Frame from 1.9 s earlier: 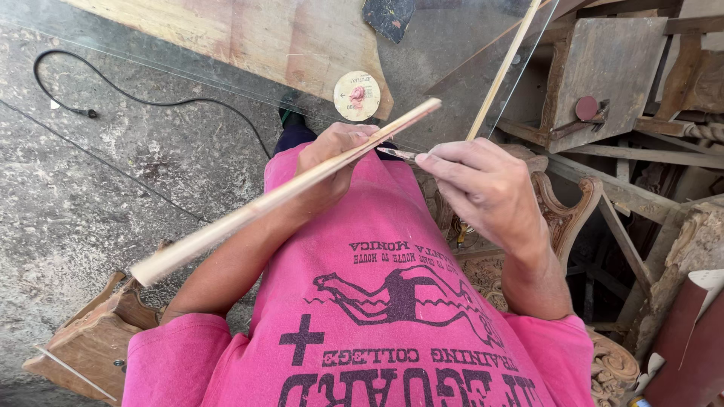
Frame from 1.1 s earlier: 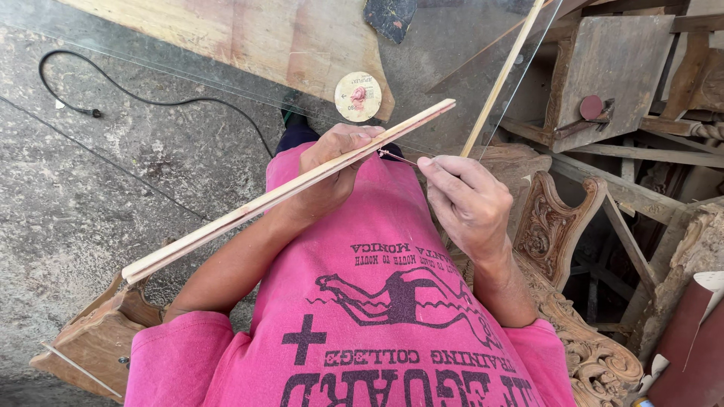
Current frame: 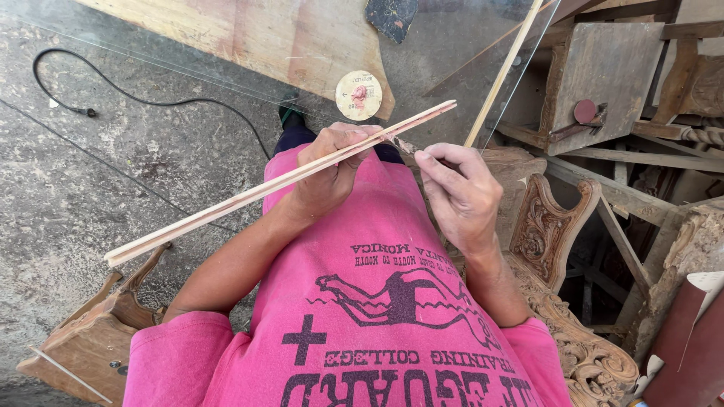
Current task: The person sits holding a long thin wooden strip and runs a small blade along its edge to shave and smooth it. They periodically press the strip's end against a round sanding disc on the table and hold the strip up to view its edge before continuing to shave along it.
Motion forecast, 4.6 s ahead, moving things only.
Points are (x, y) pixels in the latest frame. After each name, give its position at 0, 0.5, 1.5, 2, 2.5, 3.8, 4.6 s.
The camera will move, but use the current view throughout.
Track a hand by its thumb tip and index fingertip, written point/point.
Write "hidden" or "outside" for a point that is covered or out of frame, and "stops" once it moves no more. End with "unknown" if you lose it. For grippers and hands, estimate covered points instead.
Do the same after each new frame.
long thin grooved wooden strip: (285, 180) (289, 192) (285, 188) (296, 202) (313, 217) (294, 201) (300, 202)
small metal blade: (413, 151) (410, 156) (422, 164) (419, 173) (423, 170) (430, 146) (407, 159)
left hand: (367, 146)/(360, 135) (363, 144)/(359, 132) (373, 164)/(366, 155) (373, 161)/(368, 159) (375, 167)/(376, 157) (367, 149)/(366, 144) (367, 143)/(360, 136)
right hand: (421, 169)/(419, 155) (424, 180)/(420, 161) (439, 185)/(431, 169) (445, 195)/(433, 178) (443, 194)/(430, 176) (450, 166)/(443, 153) (422, 172)/(422, 155)

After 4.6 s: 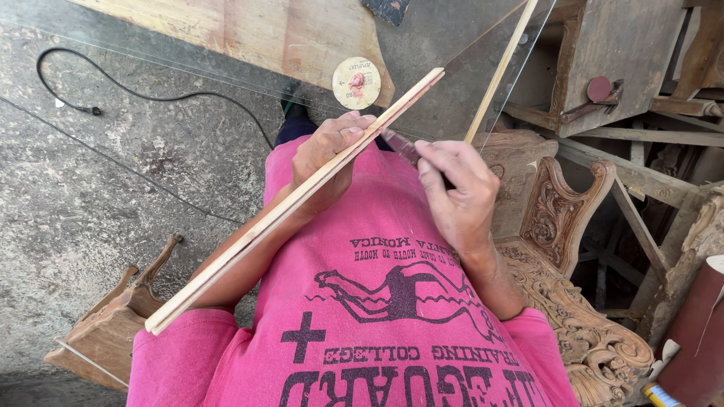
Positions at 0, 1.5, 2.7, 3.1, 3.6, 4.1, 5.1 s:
long thin grooved wooden strip: (299, 197) (280, 86) (284, 93) (232, 104) (121, 96) (203, 173) (222, 187)
small metal blade: (407, 149) (390, 105) (363, 105) (396, 114) (386, 127) (356, 154) (335, 173)
left hand: (365, 133)/(358, 127) (312, 34)/(310, 33) (323, 32)/(322, 28) (285, 50)/(266, 33) (179, 62)/(180, 39) (275, 149)/(265, 138) (266, 169)/(251, 159)
right hand: (423, 162)/(422, 144) (385, 83)/(381, 68) (353, 77)/(341, 48) (384, 97)/(389, 83) (385, 125)/(386, 114) (378, 166)/(371, 156) (355, 185)/(341, 174)

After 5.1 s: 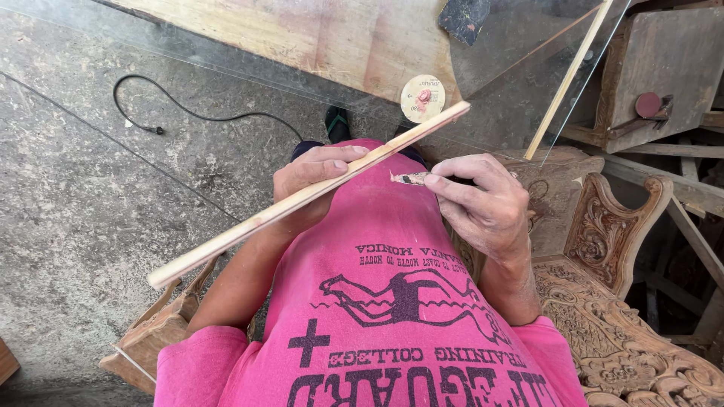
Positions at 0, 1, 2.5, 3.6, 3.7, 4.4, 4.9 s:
long thin grooved wooden strip: (313, 192) (328, 206) (334, 208) (325, 193) (326, 192) (341, 189) (342, 188)
small metal blade: (421, 179) (427, 178) (433, 172) (415, 166) (417, 165) (400, 169) (408, 167)
left hand: (351, 176)/(343, 166) (365, 188)/(365, 181) (367, 182)/(369, 177) (359, 170)/(353, 163) (360, 168)/(352, 163) (372, 162)/(366, 154) (368, 156)/(361, 152)
right hand: (437, 191)/(431, 179) (448, 189)/(439, 179) (445, 190)/(437, 172) (431, 178)/(425, 160) (431, 176)/(425, 158) (409, 185)/(405, 172) (421, 186)/(415, 169)

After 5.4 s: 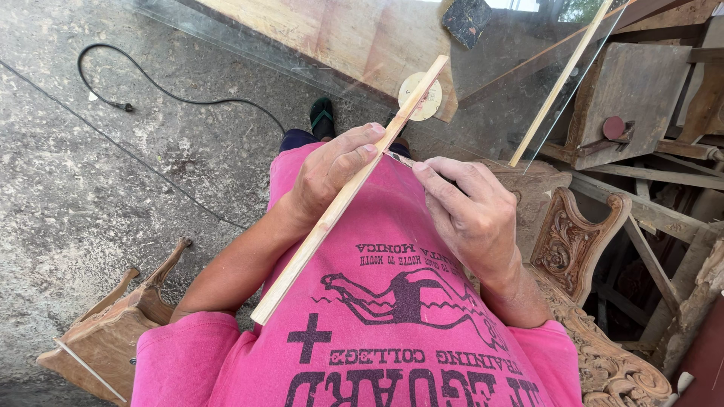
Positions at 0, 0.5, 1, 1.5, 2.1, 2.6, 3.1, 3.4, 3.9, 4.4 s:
long thin grooved wooden strip: (353, 185) (356, 190) (342, 190) (337, 189) (340, 190) (348, 194) (347, 196) (346, 194) (355, 195) (357, 186)
small metal blade: (409, 163) (406, 171) (405, 176) (404, 176) (408, 178) (409, 176) (418, 170) (417, 172) (415, 167) (405, 178)
left hand: (376, 166)/(371, 148) (374, 168)/(375, 147) (370, 157)/(367, 154) (376, 162)/(368, 156) (369, 161)/(369, 153) (375, 175)/(374, 155) (376, 180)/(376, 162) (375, 169)/(375, 158) (379, 175)/(379, 157) (375, 162)/(375, 145)
right hand: (427, 188)/(418, 167) (425, 202)/(414, 176) (418, 192)/(415, 174) (407, 193)/(410, 169) (425, 188)/(417, 176) (416, 194)/(406, 180) (429, 187)/(413, 169) (437, 188)/(420, 172) (431, 187)/(421, 168) (416, 201)/(404, 179)

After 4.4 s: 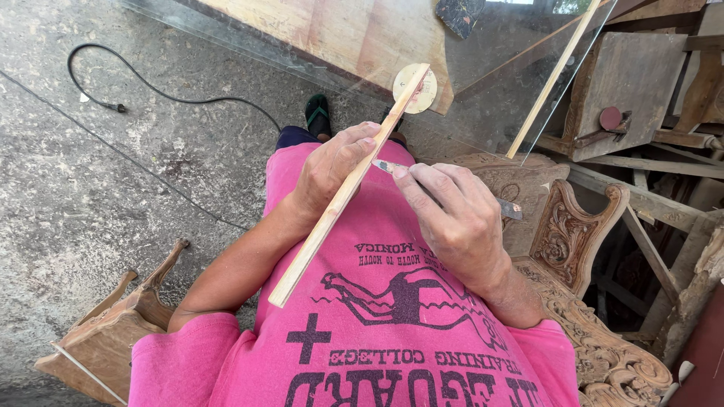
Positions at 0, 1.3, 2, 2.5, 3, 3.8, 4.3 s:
long thin grooved wooden strip: (353, 181) (312, 117) (326, 146) (324, 149) (330, 146) (324, 128) (330, 133)
small metal blade: (400, 171) (454, 121) (432, 102) (430, 107) (413, 134) (430, 118) (439, 117)
left hand: (370, 156)/(370, 139) (301, 123)/(304, 112) (341, 138)/(340, 132) (340, 142)/(335, 132) (350, 134)/(345, 124) (344, 115)/(336, 105) (333, 149)/(321, 121)
right hand: (413, 194)/(399, 171) (460, 93)/(463, 80) (433, 94)/(433, 72) (430, 107)/(428, 85) (406, 115)/(402, 102) (427, 86)/(423, 74) (437, 93)/(441, 80)

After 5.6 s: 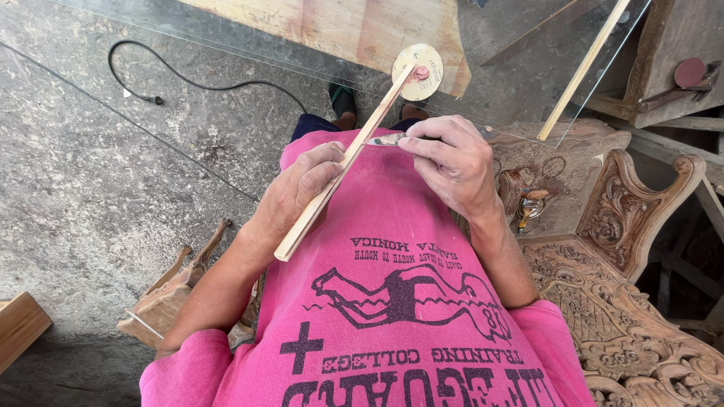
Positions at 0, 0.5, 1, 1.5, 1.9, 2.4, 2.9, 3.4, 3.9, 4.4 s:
small metal blade: (396, 140) (397, 148) (392, 156) (398, 148) (400, 146) (396, 169) (388, 150) (396, 148) (401, 150) (395, 153)
left hand: (336, 188)/(340, 166) (338, 191)/(344, 164) (338, 182)/(341, 162) (342, 191)/(345, 166) (347, 194)/(349, 168) (351, 189)/(351, 165) (345, 168)/(336, 158) (347, 170)/(340, 158) stops
right hand: (416, 154)/(406, 143) (414, 165)/(403, 154) (407, 161)/(397, 143) (425, 163)/(410, 146) (417, 165)/(407, 150) (419, 186)/(409, 176) (403, 167)/(397, 153) (415, 160)/(405, 148) (418, 152)/(407, 138) (414, 164)/(399, 148)

